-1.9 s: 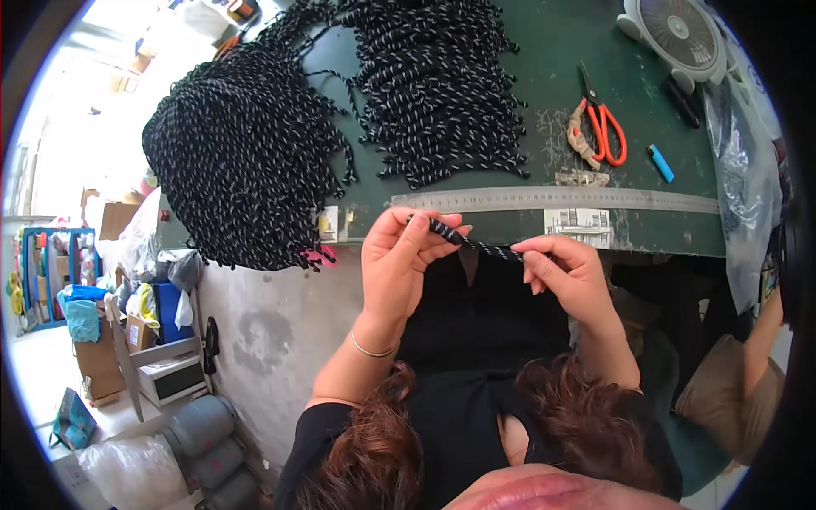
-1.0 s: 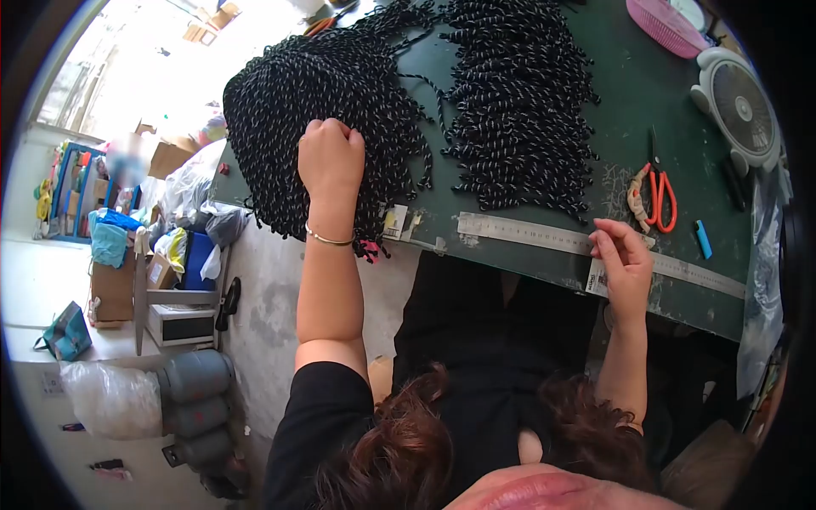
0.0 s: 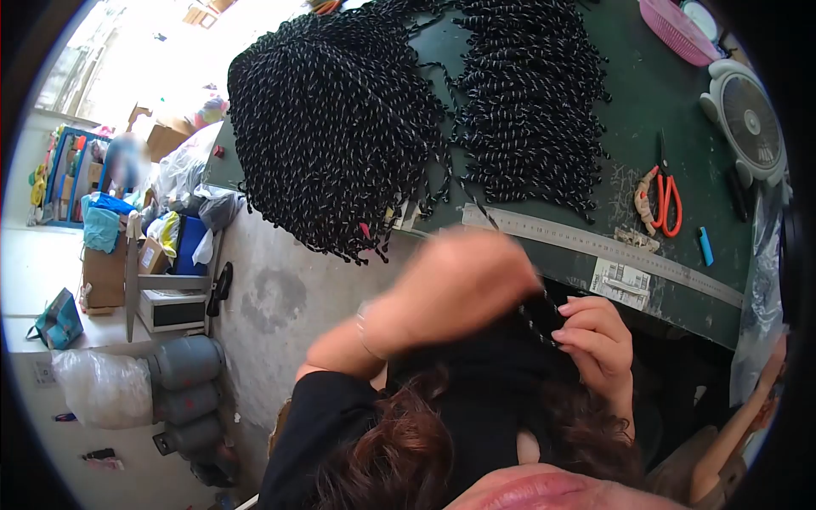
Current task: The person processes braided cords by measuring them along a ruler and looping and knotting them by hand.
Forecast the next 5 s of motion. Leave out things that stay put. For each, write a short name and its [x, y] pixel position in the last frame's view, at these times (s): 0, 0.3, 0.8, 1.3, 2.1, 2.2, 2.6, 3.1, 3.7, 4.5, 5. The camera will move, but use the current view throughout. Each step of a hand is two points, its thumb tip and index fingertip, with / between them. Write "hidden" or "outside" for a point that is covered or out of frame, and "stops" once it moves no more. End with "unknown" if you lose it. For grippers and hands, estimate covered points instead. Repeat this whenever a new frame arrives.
black braided cord with white flecks: [462, 189] [459, 209] [647, 402] [547, 297] [480, 230] [474, 227] [470, 226] [526, 242] [543, 243] [496, 261] [469, 227]
left hand: [509, 272]/[510, 271] [296, 40]/[302, 29] [294, 39]/[309, 25] [546, 327]/[561, 299] [458, 237]/[450, 218] [459, 239]/[450, 218] [459, 234]/[458, 220] [461, 231]/[464, 223] [463, 230]/[464, 224] [486, 269]/[486, 264] [456, 227]/[451, 227]
right hand: [562, 345]/[561, 331] [544, 337]/[547, 336] [704, 417]/[696, 419] [560, 322]/[561, 313] [496, 241]/[494, 232] [490, 239]/[488, 230] [485, 238]/[486, 230] [561, 260]/[563, 254] [582, 260]/[586, 254] [511, 268]/[510, 261] [486, 234]/[487, 231]

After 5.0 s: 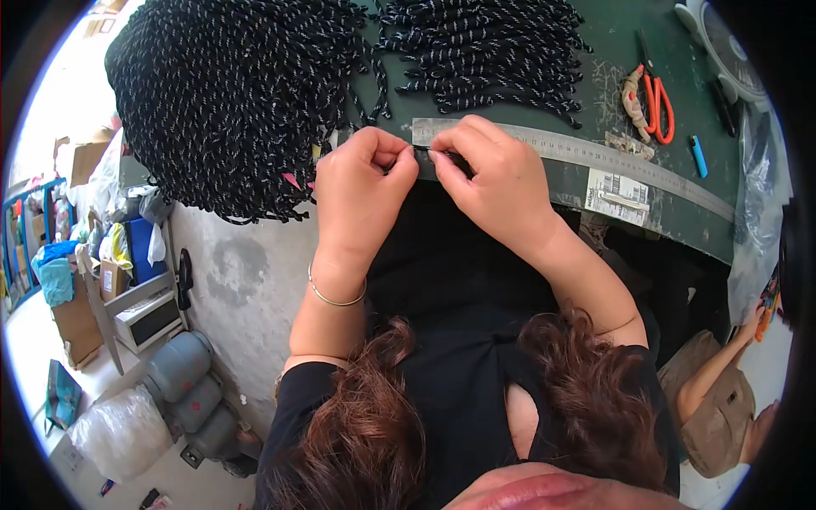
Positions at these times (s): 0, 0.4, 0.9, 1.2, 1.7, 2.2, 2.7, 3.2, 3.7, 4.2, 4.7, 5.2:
black braided cord with white flecks: [423, 149] [455, 150] [453, 148] [455, 149] [537, 235] [524, 210] [519, 186] [535, 223] [555, 226] [567, 213] [556, 197] [560, 194]
left hand: [405, 152]/[399, 153] [406, 152]/[403, 154] [406, 152]/[401, 154] [401, 151]/[393, 146] [542, 237]/[546, 231] [496, 182]/[503, 161] [512, 208]/[513, 208] [511, 237]/[505, 236] [548, 220]/[561, 219] [555, 230]/[561, 233] [541, 204]/[551, 176] [542, 186]/[546, 167]
right hand: [448, 155]/[448, 151] [490, 160]/[491, 155] [487, 161]/[491, 153] [489, 160]/[493, 152] [523, 245]/[509, 240] [539, 228]/[537, 217] [539, 222]/[541, 210] [563, 217]/[554, 209] [567, 217]/[561, 210] [564, 193]/[563, 187] [580, 225]/[576, 206] [578, 218]/[578, 204]

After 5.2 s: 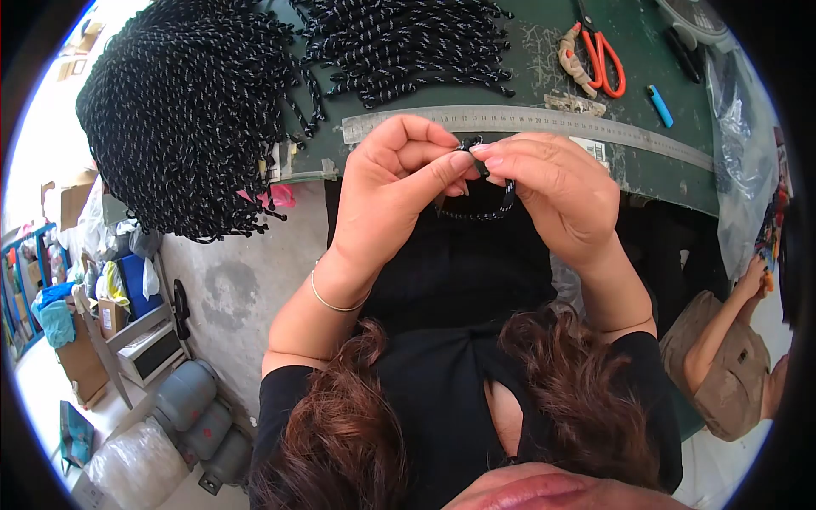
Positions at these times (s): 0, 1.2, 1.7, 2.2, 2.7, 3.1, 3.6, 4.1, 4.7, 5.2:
black braided cord with white flecks: [478, 159] [481, 170] [485, 162] [487, 162] [474, 154] [485, 160] [492, 160] [493, 177] [479, 148] [520, 199]
left hand: [459, 155]/[463, 136] [465, 180]/[456, 163] [449, 175]/[459, 166] [461, 173]/[458, 156] [445, 168]/[446, 157] [458, 174]/[455, 157] [465, 173]/[464, 164] [469, 180]/[464, 166] [455, 167]/[447, 149] [478, 208]/[486, 199]
right hand: [504, 181]/[494, 164] [487, 220]/[483, 214] [453, 209]/[459, 193] [497, 212]/[489, 201] [457, 217]/[453, 206] [484, 212]/[475, 204] [460, 211]/[466, 195] [502, 200]/[493, 198] [474, 197]/[467, 182] [472, 152]/[471, 144]

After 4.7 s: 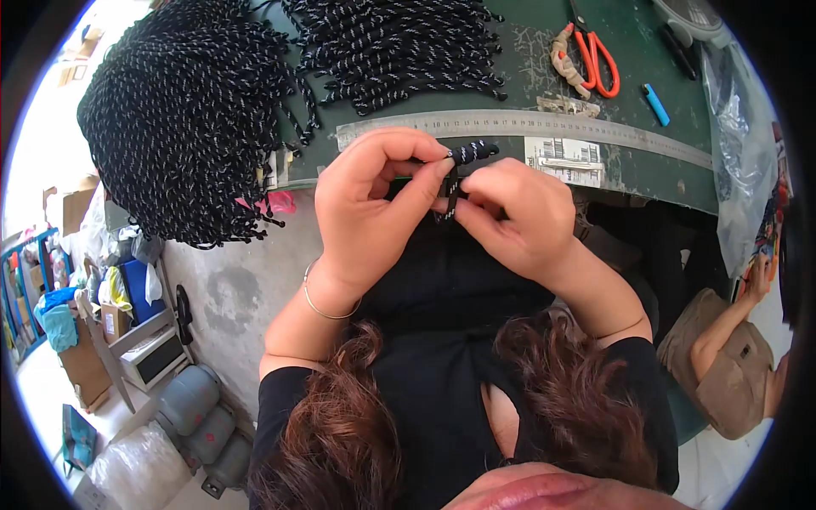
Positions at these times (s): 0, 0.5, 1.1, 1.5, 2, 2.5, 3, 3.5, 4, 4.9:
black braided cord with white flecks: [468, 153] [508, 202] [473, 162] [488, 180] [458, 159] [459, 172] [462, 178] [476, 199] [482, 218] [479, 222]
left hand: [444, 172]/[435, 155] [466, 213]/[473, 203] [448, 170]/[445, 158] [446, 177]/[454, 169] [448, 174]/[442, 157] [456, 180]/[450, 163] [443, 168]/[440, 150] [466, 204]/[466, 185] [476, 221]/[478, 202] [474, 224]/[475, 214]
right hand: [464, 202]/[457, 187] [461, 157]/[459, 149] [480, 195]/[469, 187] [469, 150]/[460, 160] [478, 157]/[468, 146] [492, 168]/[474, 160] [512, 196]/[506, 180] [494, 204]/[499, 190] [499, 214]/[500, 202] [491, 229]/[495, 212]

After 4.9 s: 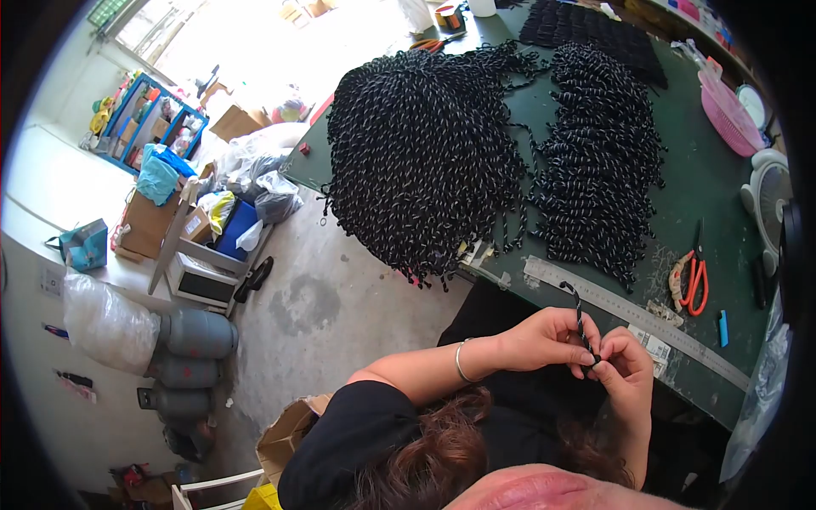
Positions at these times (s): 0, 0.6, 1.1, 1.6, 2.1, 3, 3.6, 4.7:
black braided cord with white flecks: [590, 356] [576, 373] [584, 373] [569, 380] [572, 381] [579, 347] [592, 365] [576, 310]
left hand: [587, 356]/[591, 350] [576, 385]/[577, 377] [579, 378]/[584, 372] [564, 391]/[570, 382] [569, 385]/[575, 374] [579, 359]/[583, 350] [580, 375]/[592, 365] [545, 279]/[558, 272]
right hand: [595, 362]/[601, 355] [584, 379]/[591, 370] [585, 386]/[595, 373] [584, 389]/[591, 376] [580, 390]/[586, 376] [588, 360]/[595, 346] [620, 347]/[623, 340] [615, 346]/[617, 329]

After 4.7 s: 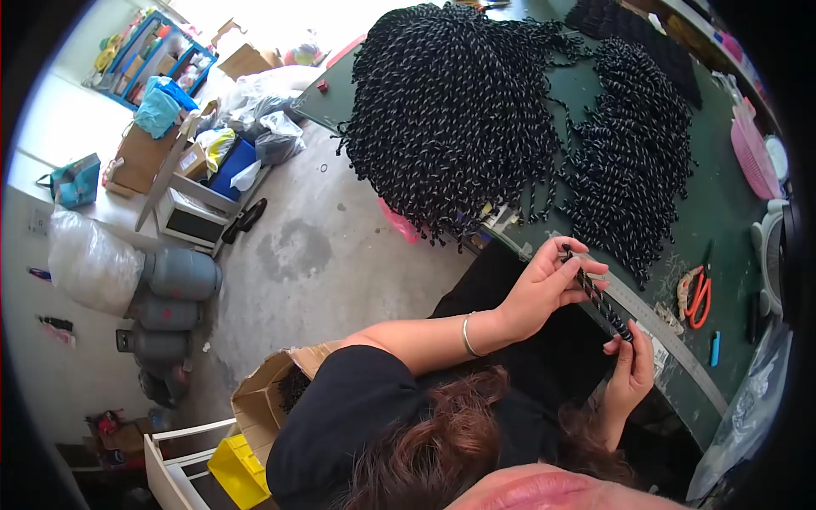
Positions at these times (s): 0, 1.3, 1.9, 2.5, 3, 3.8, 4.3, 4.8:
black braided cord with white flecks: [597, 296] [602, 334] [605, 356] [619, 344] [608, 351] [615, 326] [612, 340] [606, 338]
left hand: [574, 257]/[587, 253] [571, 289]/[583, 290] [599, 353]/[587, 371] [613, 337]/[603, 359] [610, 343]/[597, 364] [611, 332]/[615, 329] [603, 345]/[602, 335] [603, 326]/[599, 326]
right hand: [626, 340]/[629, 323] [619, 356]/[626, 343] [608, 367]/[615, 349] [612, 345]/[622, 339] [611, 355]/[614, 346] [605, 344]/[608, 326] [607, 351]/[612, 337] [604, 345]/[614, 331]

